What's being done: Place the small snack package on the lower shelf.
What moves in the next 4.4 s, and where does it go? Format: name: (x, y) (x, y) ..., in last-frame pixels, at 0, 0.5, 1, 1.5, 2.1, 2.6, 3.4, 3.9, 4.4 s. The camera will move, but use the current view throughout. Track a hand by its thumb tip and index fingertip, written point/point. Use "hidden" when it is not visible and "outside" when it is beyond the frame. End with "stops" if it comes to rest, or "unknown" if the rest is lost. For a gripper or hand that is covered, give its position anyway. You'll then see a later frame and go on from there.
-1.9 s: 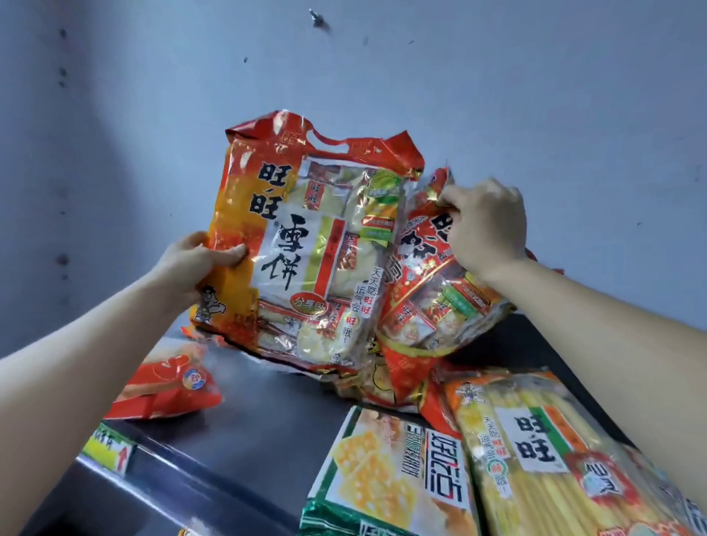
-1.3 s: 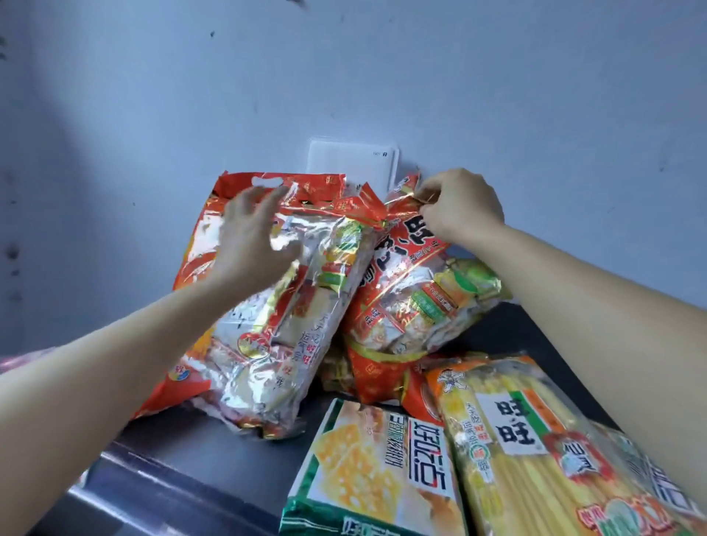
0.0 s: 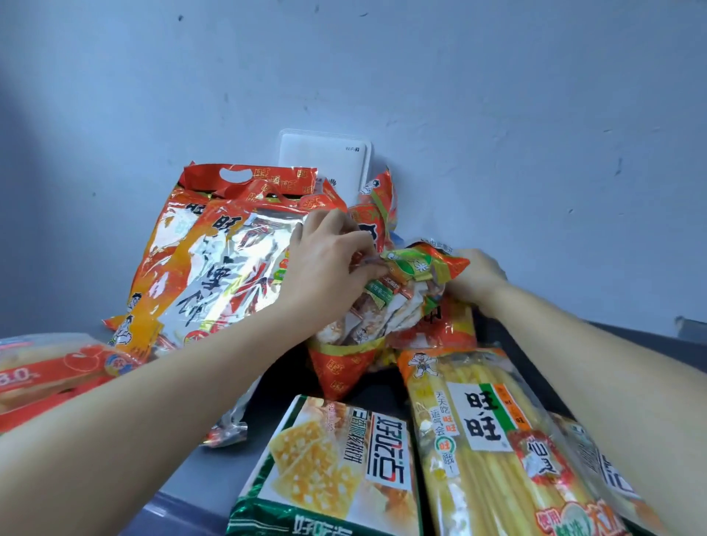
red rice cracker bag with clear window: (376, 304) (382, 334) (373, 314) stops
red mini bun bag with bee cartoon: (442, 320) (511, 261) (615, 225) outside hidden hidden hidden hidden hidden
left hand: (386, 265)/(364, 264) (373, 274)/(377, 287) (527, 261)/(494, 210) outside unknown
right hand: (445, 280)/(447, 283) (519, 181)/(513, 173) (640, 102)/(626, 94) outside unknown

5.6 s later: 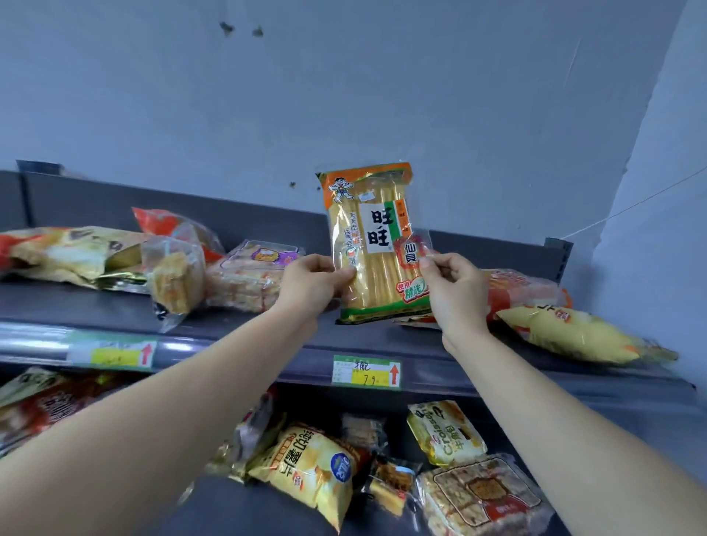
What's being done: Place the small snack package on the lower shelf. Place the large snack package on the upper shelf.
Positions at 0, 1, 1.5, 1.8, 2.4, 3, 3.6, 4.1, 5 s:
yellow senbei rice cracker pack: (376, 243) outside outside outside outside outside outside outside outside
left hand: (355, 271)/(344, 272) outside outside outside outside outside outside outside outside
right hand: (423, 255)/(420, 261) outside outside outside outside outside outside outside outside

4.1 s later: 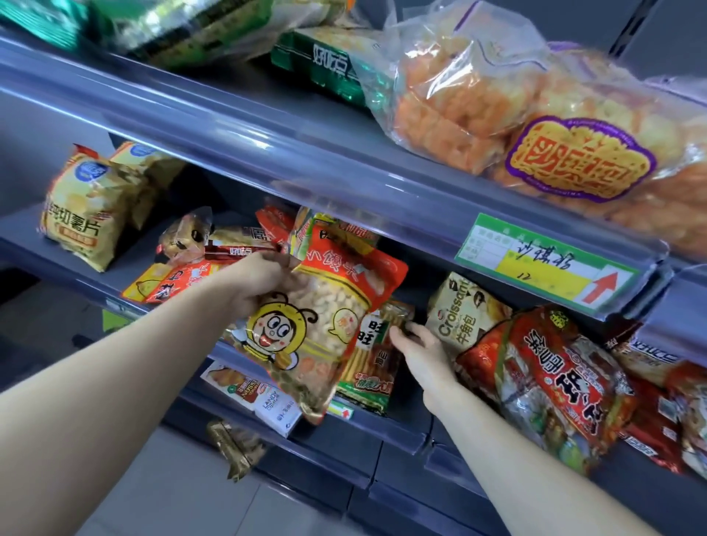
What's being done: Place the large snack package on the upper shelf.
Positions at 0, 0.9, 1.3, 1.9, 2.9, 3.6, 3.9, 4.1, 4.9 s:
yellow senbei rice cracker pack: (373, 359) (366, 338) stops
red mini bun bag with bee cartoon and price sticker: (318, 315) (554, 448) outside hidden outside outside outside outside outside
left hand: (305, 288)/(302, 275) (538, 437)/(520, 384) outside unknown
right hand: (389, 324)/(399, 324) (578, 415)/(569, 409) outside unknown

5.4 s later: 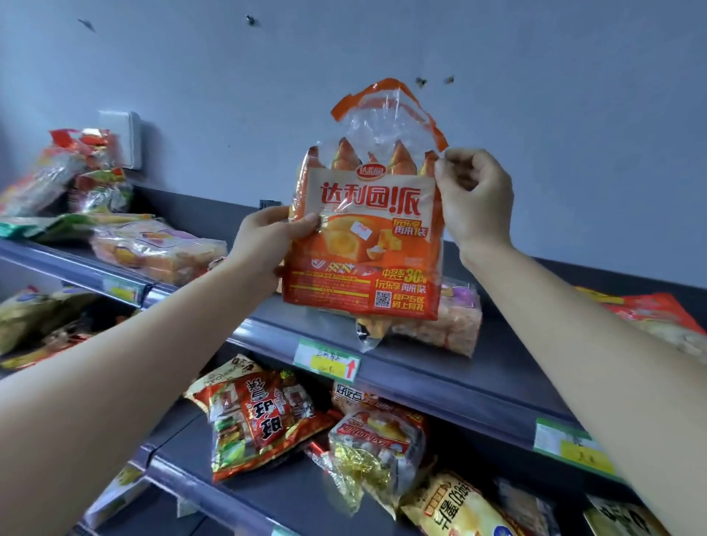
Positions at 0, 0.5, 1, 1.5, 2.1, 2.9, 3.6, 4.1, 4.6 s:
orange Daliyuan pie bag: (367, 227) (255, 230) (274, 227) (326, 261) (370, 280) (373, 274) stops
small clear toast bread packet: (373, 328) (373, 328) (368, 305) (407, 270) (443, 207) (441, 409) outside outside outside
left hand: (321, 216)/(305, 214) (213, 214)/(209, 211) (237, 214)/(231, 212) (296, 249)/(287, 245) (338, 258)/(316, 258) (406, 377)/(406, 369) outside outside/(549, 533) outside/(554, 522)
right hand: (441, 155)/(443, 158) (301, 200)/(332, 197) (344, 248)/(353, 252) (413, 269)/(409, 215) (437, 198)/(473, 168) (457, 395)/(468, 373) outside outside outside

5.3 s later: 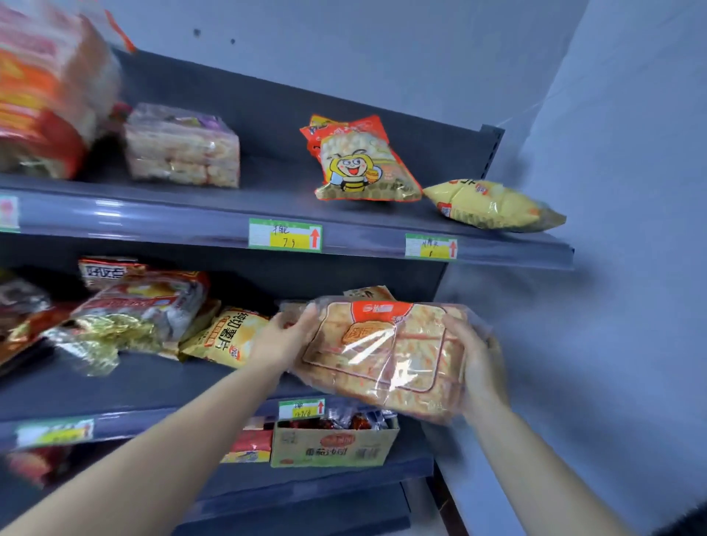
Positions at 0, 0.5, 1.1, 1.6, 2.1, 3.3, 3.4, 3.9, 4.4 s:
clear sachima pastry pack with red label: (381, 356) (82, 373) hidden outside outside outside outside stops
left hand: (315, 304)/(299, 318) outside unknown
right hand: (438, 319)/(451, 318) (183, 289)/(231, 295) unknown

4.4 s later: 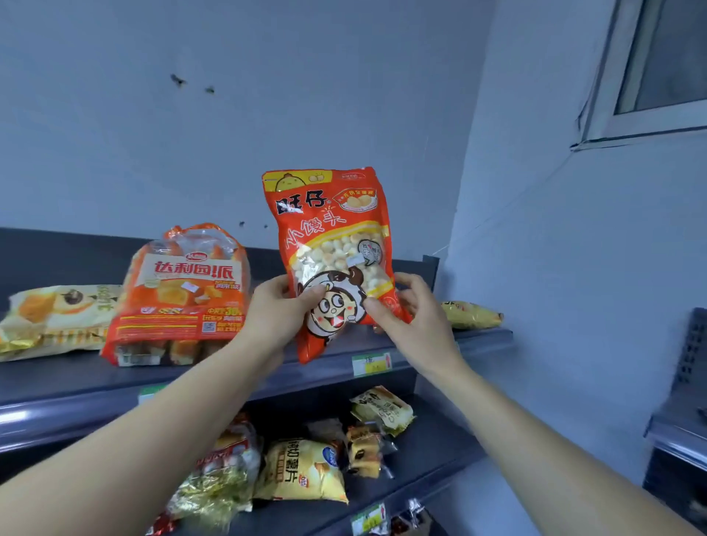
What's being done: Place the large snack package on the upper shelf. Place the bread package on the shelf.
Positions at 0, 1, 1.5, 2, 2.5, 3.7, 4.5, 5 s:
red mini bun bag with cow cartoon: (331, 260) (422, 283) (431, 295) (450, 308) (454, 312) hidden hidden hidden
yellow potato chip bag: (470, 316) (464, 311) (472, 297) (450, 260) (437, 274) (180, 418) hidden hidden
left hand: (324, 284)/(319, 279) (420, 287)/(402, 278) (420, 297)/(375, 270) (424, 294)/(378, 280) (416, 249)/(403, 265) (143, 439)/(77, 407) unknown
right hand: (364, 303)/(386, 276) (458, 317)/(466, 303) (492, 298)/(488, 293) (474, 269)/(478, 270) (463, 276)/(461, 275) (224, 314)/(226, 316) outside unknown

